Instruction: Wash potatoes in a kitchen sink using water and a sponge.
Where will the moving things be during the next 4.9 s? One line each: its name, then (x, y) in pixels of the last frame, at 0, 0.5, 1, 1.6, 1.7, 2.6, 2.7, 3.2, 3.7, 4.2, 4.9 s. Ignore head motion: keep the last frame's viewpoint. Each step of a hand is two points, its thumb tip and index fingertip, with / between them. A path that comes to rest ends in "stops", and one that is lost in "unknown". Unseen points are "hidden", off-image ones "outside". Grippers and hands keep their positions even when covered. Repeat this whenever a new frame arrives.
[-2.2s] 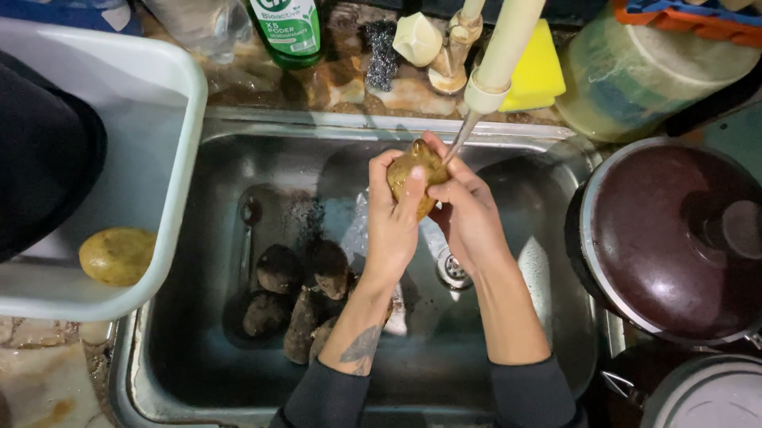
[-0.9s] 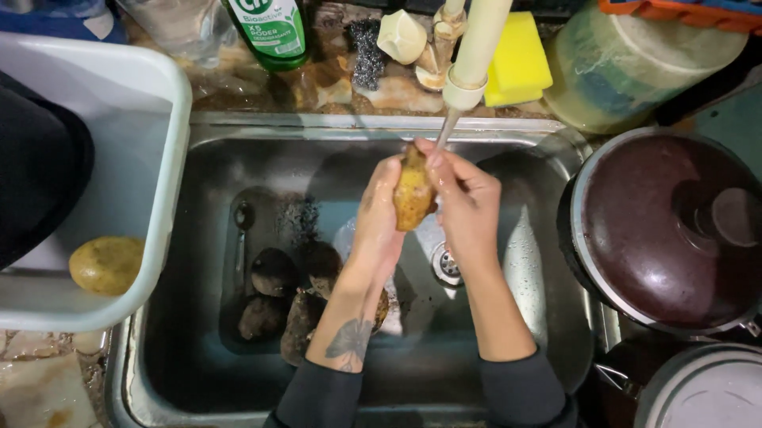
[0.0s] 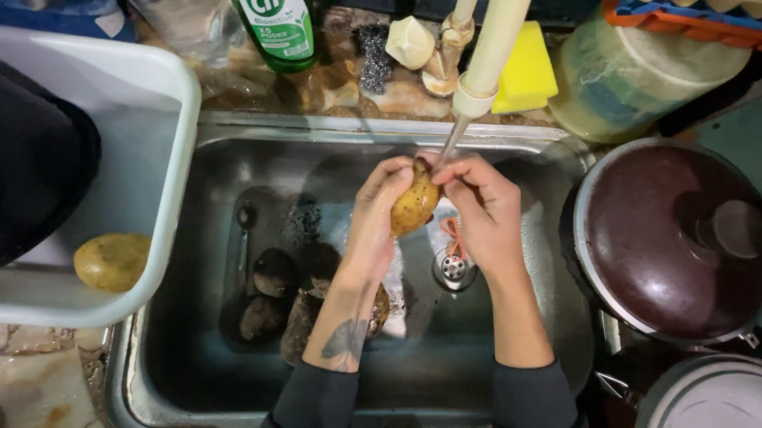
left hand: (404, 171)/(410, 167) (412, 175)/(415, 170) (408, 173)/(415, 170) (416, 178)/(415, 173) (396, 173)/(387, 163) (396, 177)/(396, 167) (390, 166)/(391, 163) (388, 161)/(430, 163) (396, 168)/(409, 175) stops
right hand: (448, 180)/(438, 179) (447, 190)/(445, 186) (447, 187)/(440, 187) (441, 168)/(431, 171) (424, 169)/(414, 164) (435, 165)/(424, 182) (450, 157)/(416, 160) (419, 177)/(422, 146) (437, 185)/(421, 144) (436, 190)/(417, 146) (437, 183)/(420, 144)

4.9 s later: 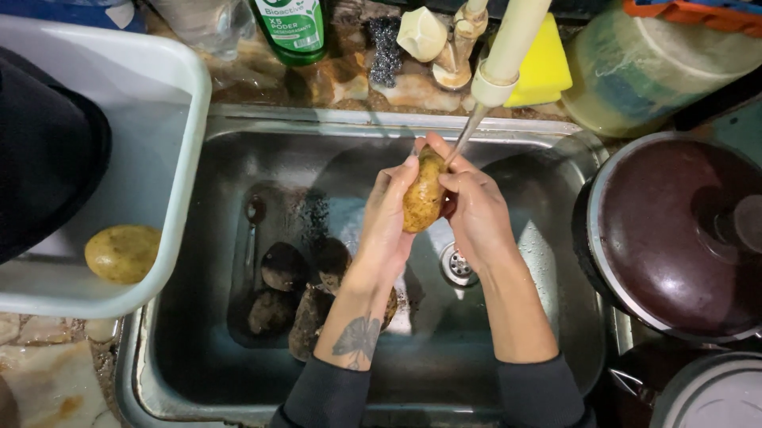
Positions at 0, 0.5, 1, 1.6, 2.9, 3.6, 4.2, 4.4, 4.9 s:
yellow potato with a pointed end: (424, 191) (424, 192) (434, 181) (427, 178) (425, 183) (422, 181) (452, 173) (453, 174) (463, 165)
left hand: (406, 163)/(414, 171) (405, 162)/(411, 170) (426, 169)/(437, 150) (418, 173)/(418, 141) (407, 165)/(425, 153) (401, 159)/(420, 155) (450, 197)/(435, 156) (447, 188)/(431, 145) (422, 175)/(428, 151)
right hand: (445, 178)/(428, 138) (444, 185)/(425, 139) (466, 147)/(452, 132) (441, 194)/(442, 133) (449, 166)/(444, 145) (438, 173)/(439, 141) (495, 144)/(460, 150) (496, 146)/(460, 152) (484, 147)/(490, 140)

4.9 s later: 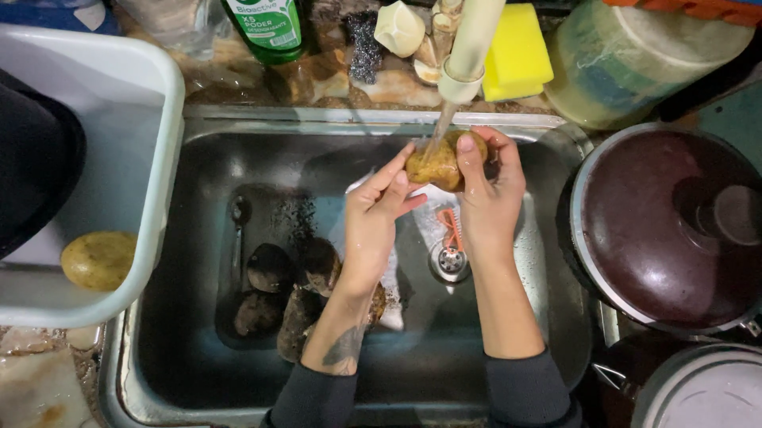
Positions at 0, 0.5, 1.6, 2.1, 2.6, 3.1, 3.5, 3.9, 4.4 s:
yellow potato with a pointed end: (445, 160) (446, 159) (439, 170) (429, 164) (428, 166) (425, 163) (419, 163) (408, 166) (404, 169)
left hand: (404, 172)/(410, 147) (404, 174)/(409, 148) (405, 171)/(414, 142) (398, 176)/(406, 140) (404, 181)/(416, 141) (404, 179)/(412, 140) (413, 183)/(405, 143) (401, 197)/(386, 144) (403, 206)/(380, 152)
right hand: (466, 142)/(473, 134) (462, 142)/(473, 135) (410, 174)/(441, 143) (430, 166)/(445, 129) (431, 184)/(447, 132) (435, 187)/(441, 126) (424, 186)/(433, 127) (411, 190)/(429, 130) (416, 175)/(423, 135)

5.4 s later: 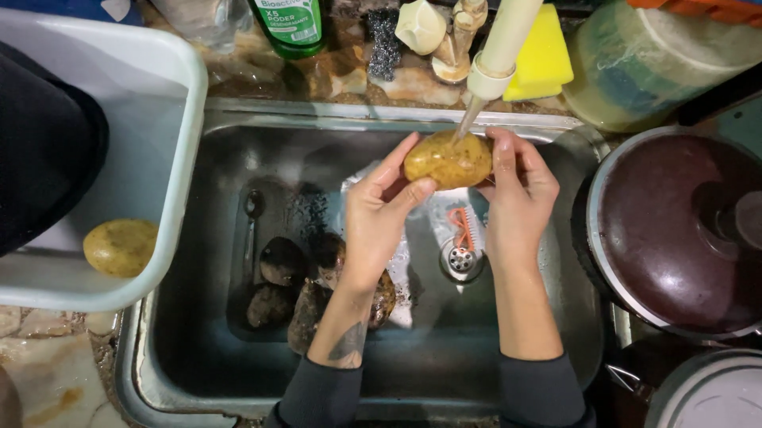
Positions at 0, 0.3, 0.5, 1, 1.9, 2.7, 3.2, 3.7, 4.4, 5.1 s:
yellow potato with a pointed end: (449, 160) (453, 161) (454, 172) (378, 185) (117, 161) (134, 183) stops
mud-speckled potato: (380, 298) (380, 298) (380, 298) (380, 298) (380, 298) (394, 253) (407, 187) (423, 185) (416, 170) (392, 170)
left hand: (431, 183)/(415, 136) (410, 170)/(416, 146) (420, 173)/(418, 154) (390, 205)/(373, 152) (126, 166)/(67, 129) (408, 281)/(386, 229) (414, 168)/(406, 159) (389, 171)/(419, 167) (428, 159)/(416, 146) (377, 150)/(381, 142)
right hand: (505, 139)/(490, 135) (441, 158)/(480, 126) (454, 152)/(469, 150) (434, 165)/(423, 152) (409, 227)/(412, 225) (454, 232)/(464, 208) (453, 209)/(468, 191) (408, 168)/(432, 142) (441, 156)/(436, 129) (436, 164)/(440, 176)

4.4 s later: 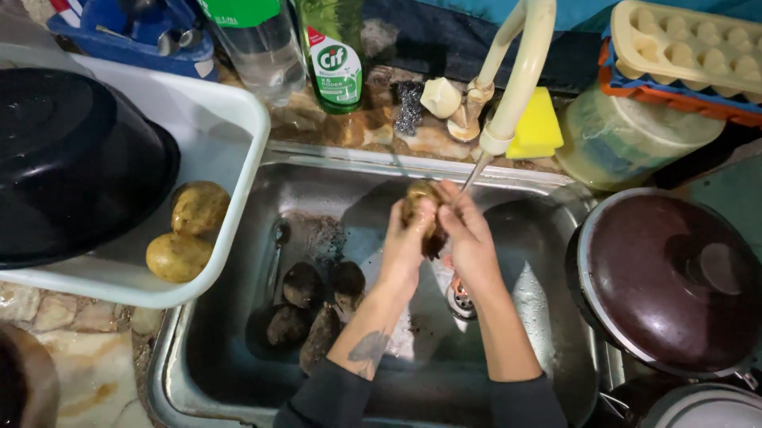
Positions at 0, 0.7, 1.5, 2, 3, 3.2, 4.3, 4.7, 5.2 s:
mud-speckled potato: (424, 216) (403, 215) (397, 205) (400, 213) (401, 209) (404, 207) (442, 230) (433, 227) (441, 227)
left hand: (434, 208)/(424, 197) (390, 198)/(393, 192) (368, 199)/(407, 187) (415, 208)/(397, 189) (410, 204)/(391, 186) (404, 201)/(390, 184) (446, 220)/(438, 204) (411, 200)/(429, 197) (410, 197)/(386, 162)
right hand: (446, 207)/(442, 184) (440, 213)/(444, 224) (427, 226)/(419, 212) (443, 210)/(441, 213) (438, 209)/(426, 222) (445, 201)/(416, 208) (468, 195)/(439, 190) (443, 203)/(433, 196) (453, 203)/(449, 200)

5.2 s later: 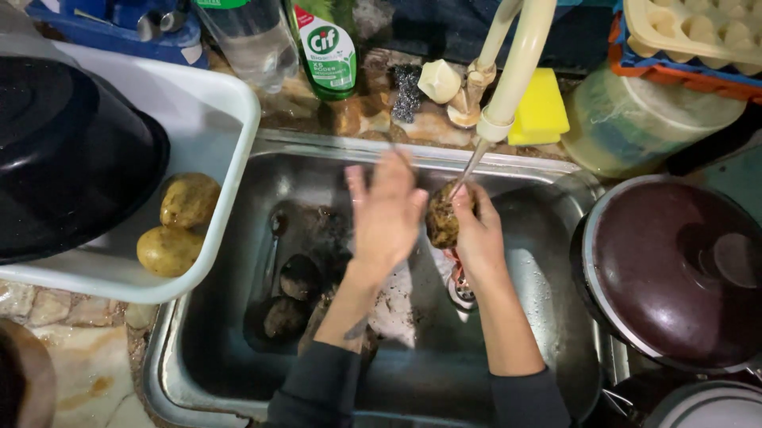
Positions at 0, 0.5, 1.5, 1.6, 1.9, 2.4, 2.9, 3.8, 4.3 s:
mud-speckled potato: (446, 214) (437, 214) (433, 216) (427, 213) (439, 220) (446, 231) (444, 237) (434, 229) (437, 230)
small orange scrub brush: (456, 271) (456, 271) (455, 265) (465, 238) (473, 209) (454, 185) (445, 192) (437, 215) (444, 202)
left hand: (414, 184)/(388, 147) (412, 225)/(411, 220) (422, 185)/(447, 190) (416, 186)/(437, 188) (429, 191)/(448, 197) (433, 200)/(454, 196) (435, 200)/(454, 201) (422, 194)/(456, 206) (413, 196)/(451, 202)
right hand: (459, 189)/(455, 187) (455, 186)/(437, 182) (441, 282)/(446, 246) (464, 243)/(468, 220) (483, 207)/(482, 182) (454, 191)/(457, 172) (448, 199)/(450, 182) (446, 223)/(447, 209) (453, 211)/(454, 195)

